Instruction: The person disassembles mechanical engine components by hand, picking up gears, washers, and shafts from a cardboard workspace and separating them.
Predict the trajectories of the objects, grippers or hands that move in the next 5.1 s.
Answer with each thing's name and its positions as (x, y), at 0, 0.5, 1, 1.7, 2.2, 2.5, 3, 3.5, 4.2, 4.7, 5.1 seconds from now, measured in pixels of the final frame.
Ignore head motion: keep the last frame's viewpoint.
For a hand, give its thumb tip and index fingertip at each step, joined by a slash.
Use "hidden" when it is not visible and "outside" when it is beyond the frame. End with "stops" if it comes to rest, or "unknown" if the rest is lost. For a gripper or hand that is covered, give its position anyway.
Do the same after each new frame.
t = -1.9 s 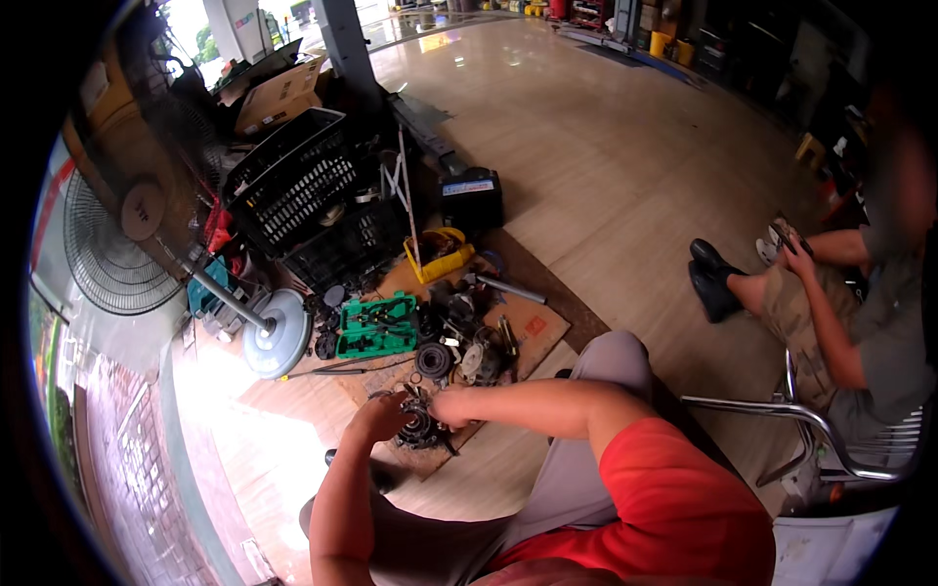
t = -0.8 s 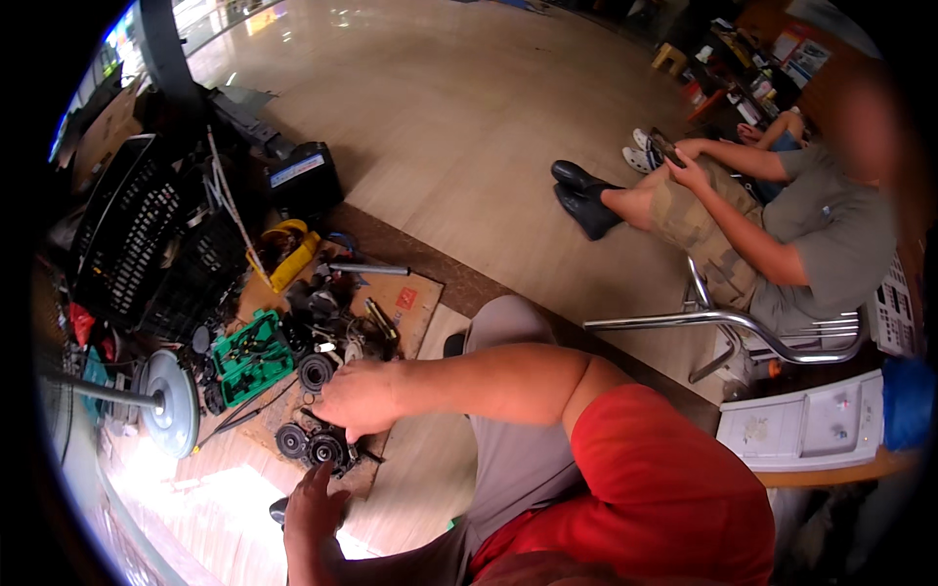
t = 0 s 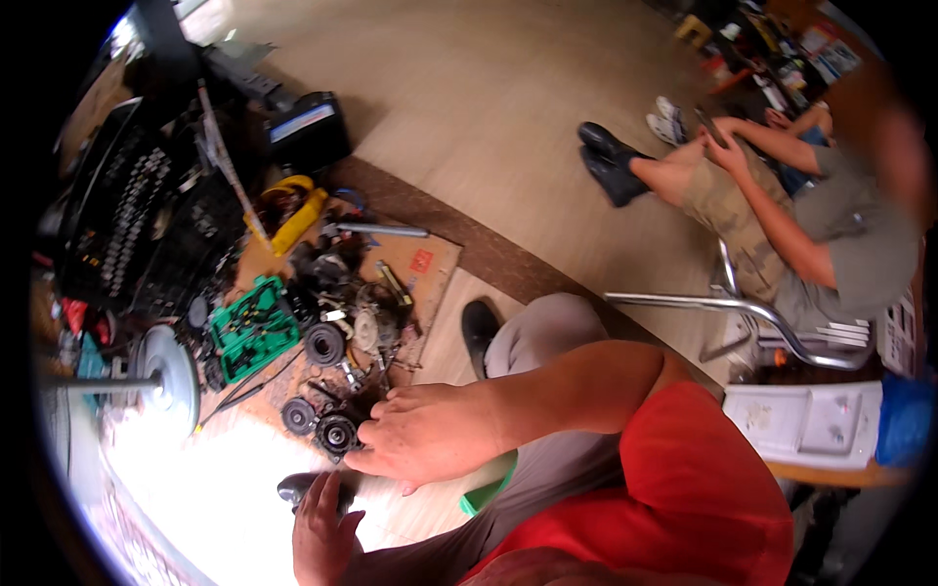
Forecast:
left hand: (359, 519)/(333, 478) (382, 481)/(364, 456) (341, 441)/(325, 421) (302, 459)/(276, 433) (309, 459)/(286, 432) (322, 443)/(304, 422) (316, 451)/(299, 434) (321, 447)/(302, 428) (332, 439)/(314, 424) stops
right hand: (414, 483)/(376, 450) (372, 502)/(302, 487) (352, 453)/(320, 433) (390, 433)/(382, 427) (381, 431)/(379, 423) (383, 434)/(378, 416) (369, 430)/(373, 409) (361, 428)/(365, 411) (363, 418)/(369, 405) (365, 410)/(347, 401) (370, 429)/(352, 421)

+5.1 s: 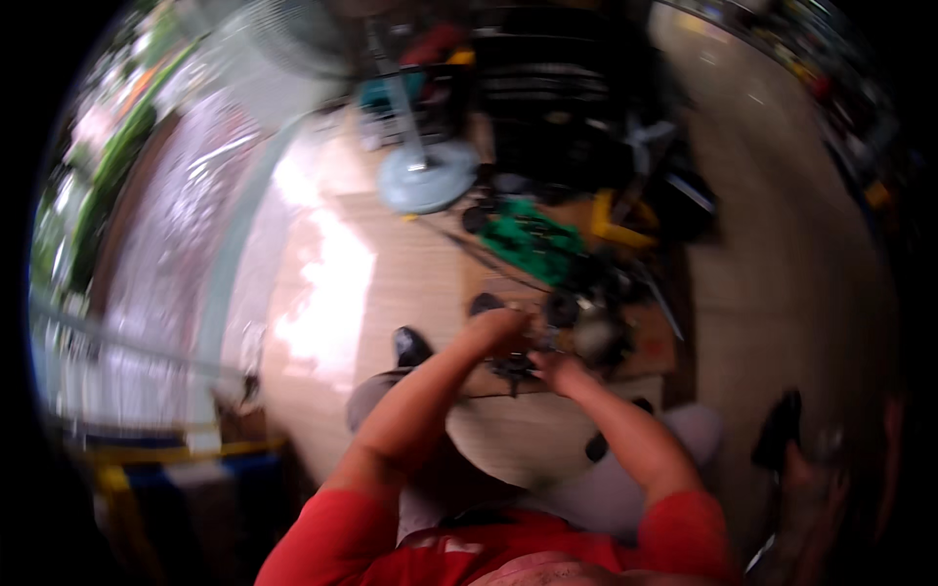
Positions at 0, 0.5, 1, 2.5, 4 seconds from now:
right hand: (535, 375)/(532, 359) (531, 374)/(540, 364) (530, 377)/(539, 367) (545, 376)/(544, 375) (548, 386)/(542, 383)

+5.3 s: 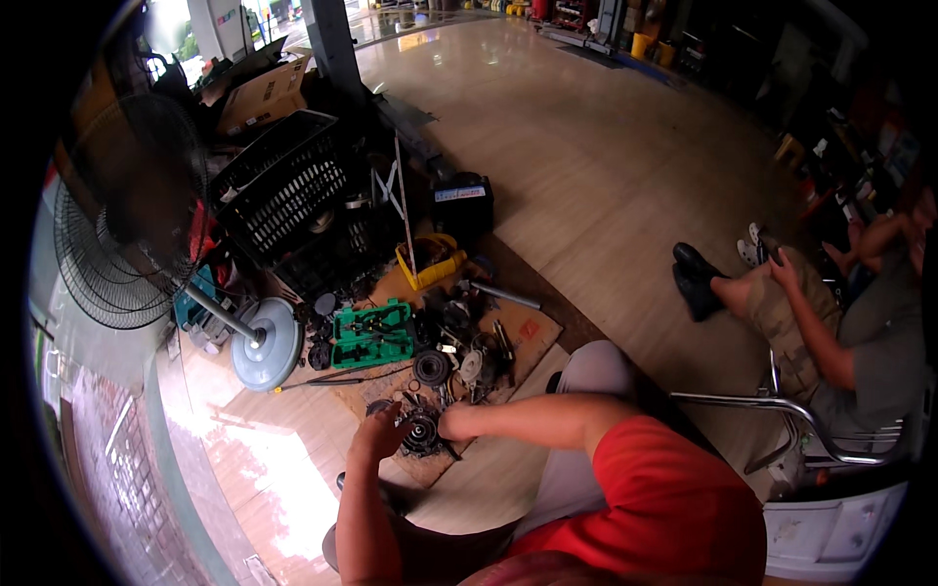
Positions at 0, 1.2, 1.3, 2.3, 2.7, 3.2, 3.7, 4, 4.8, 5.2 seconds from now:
small silver wrench: hidden (451, 412) (451, 412) (451, 412) (451, 412) (451, 412) (441, 432) stops
left hand: (411, 426)/(399, 403) (340, 381)/(352, 368) (355, 384)/(358, 373) (434, 450)/(429, 428) (420, 431)/(417, 406) (400, 401)/(388, 383) (404, 400)/(393, 379) (410, 397)/(400, 376) (401, 402)/(392, 378) (396, 404)/(386, 384)
right hand: (456, 432)/(457, 430) (475, 302)/(456, 310) (474, 307)/(456, 314) (467, 407)/(473, 390) (467, 404)/(469, 391) (477, 412)/(459, 405) (463, 424)/(456, 425) (458, 430)/(457, 424) (446, 422)/(455, 416) (454, 414)/(439, 413)

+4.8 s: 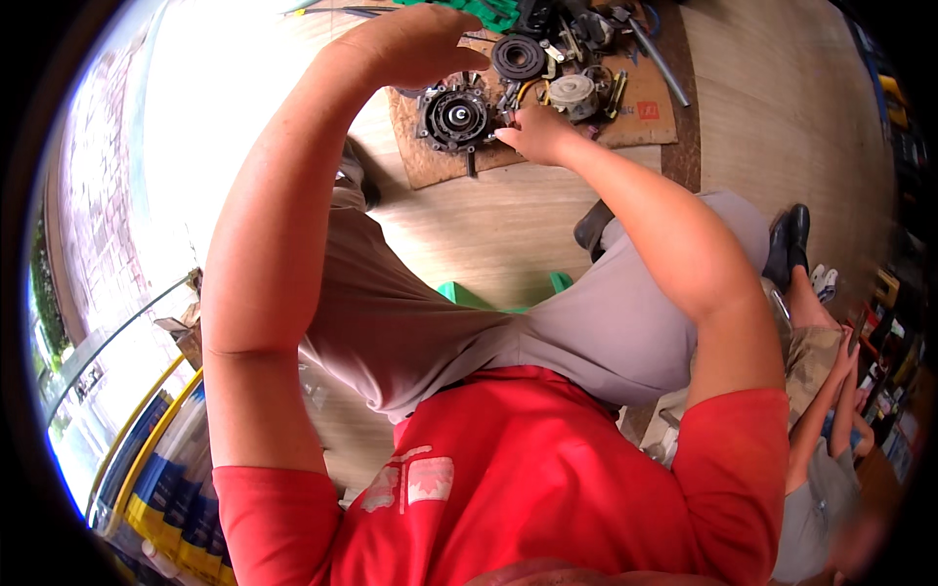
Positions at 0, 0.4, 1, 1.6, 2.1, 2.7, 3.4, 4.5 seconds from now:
small silver wrench: (500, 129) (501, 136) (501, 134) hidden hidden hidden hidden (522, 108)
left hand: (484, 61)/(492, 23) (472, 61)/(471, 28) (491, 62)/(482, 35) (488, 80)/(485, 42) (436, 123)/(443, 89) (482, 116)/(484, 85) (469, 114)/(469, 84) (429, 81)/(427, 52)
right hand: (504, 130)/(516, 129) (523, 126)/(502, 113) (518, 136)/(527, 131) (511, 129)/(513, 128) (504, 123)/(502, 119) (500, 130)/(507, 123) (507, 132)/(514, 123) (674, 17)/(712, 16)

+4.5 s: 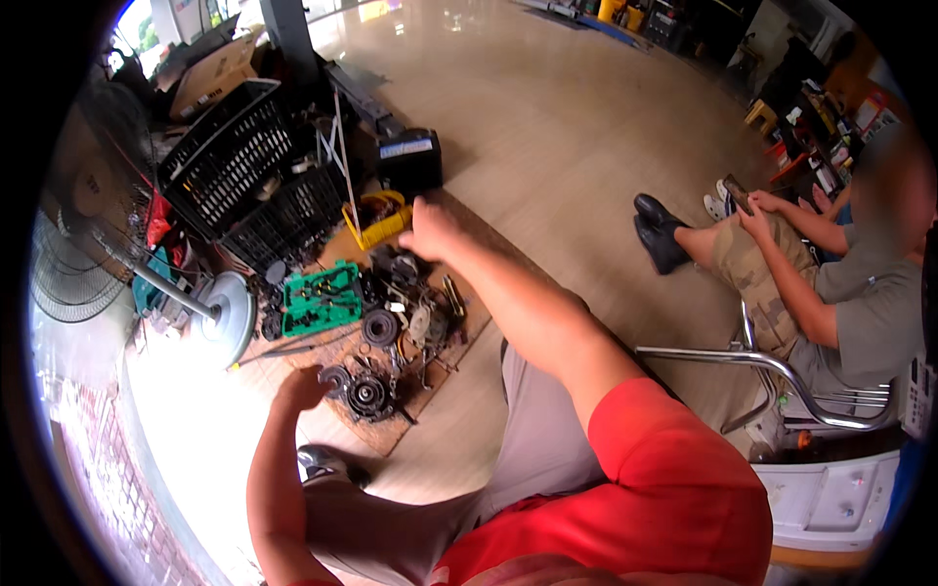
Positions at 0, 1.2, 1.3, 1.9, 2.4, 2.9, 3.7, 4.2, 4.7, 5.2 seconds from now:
left hand: (329, 387)/(318, 369) (342, 387)/(332, 368) (341, 382)/(330, 361) (328, 376)/(319, 360) (339, 373)/(330, 357) (186, 319)/(207, 289) (295, 361)/(288, 352) stops
right hand: (395, 243)/(413, 212) (380, 286)/(391, 262) (385, 265)/(394, 237) (425, 350)/(416, 329) (405, 379)/(401, 356) (459, 170)/(503, 135) (410, 332)/(410, 302) (407, 330)/(413, 305) (405, 330)/(414, 307) (441, 225)/(457, 183)

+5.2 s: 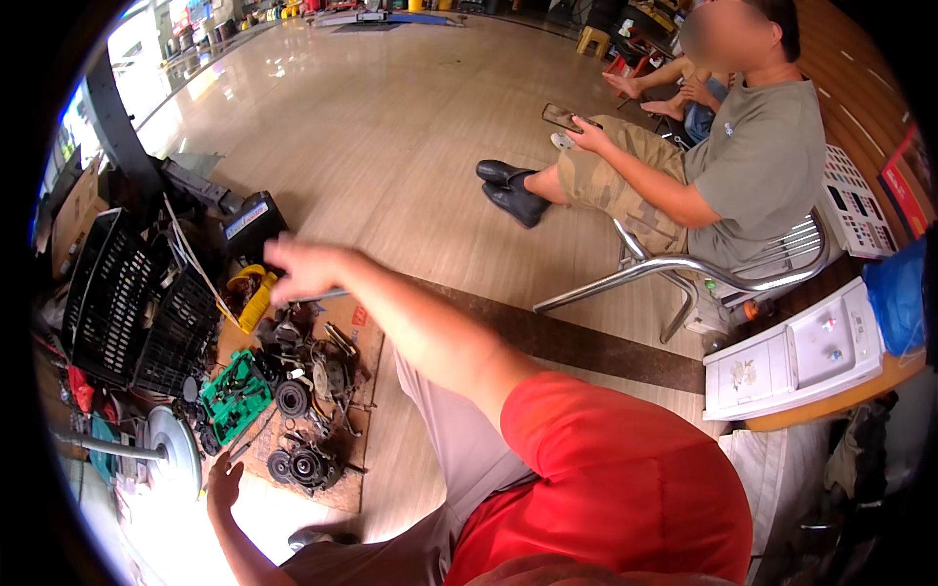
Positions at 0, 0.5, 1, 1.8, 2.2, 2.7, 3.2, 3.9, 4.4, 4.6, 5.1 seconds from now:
small silver wrench: (319, 419) hidden hidden hidden hidden hidden (320, 448) (323, 452) (320, 456) (323, 456) hidden
left hand: (239, 466)/(227, 454) (248, 475)/(234, 461) (262, 457)/(245, 443) (251, 483)/(232, 470) (251, 482)/(231, 468) (244, 475)/(226, 460) (245, 476)/(228, 461) (249, 479)/(231, 464) stops
right hand: (275, 289)/(275, 243) (311, 438)/(298, 416) (346, 454)/(318, 446) (322, 444)/(324, 442) (328, 444)/(326, 443) (329, 444)/(328, 443) (329, 445)/(332, 444) (339, 459)/(333, 446) (309, 463)/(322, 443) (308, 458)/(328, 442) (319, 443)/(316, 443)

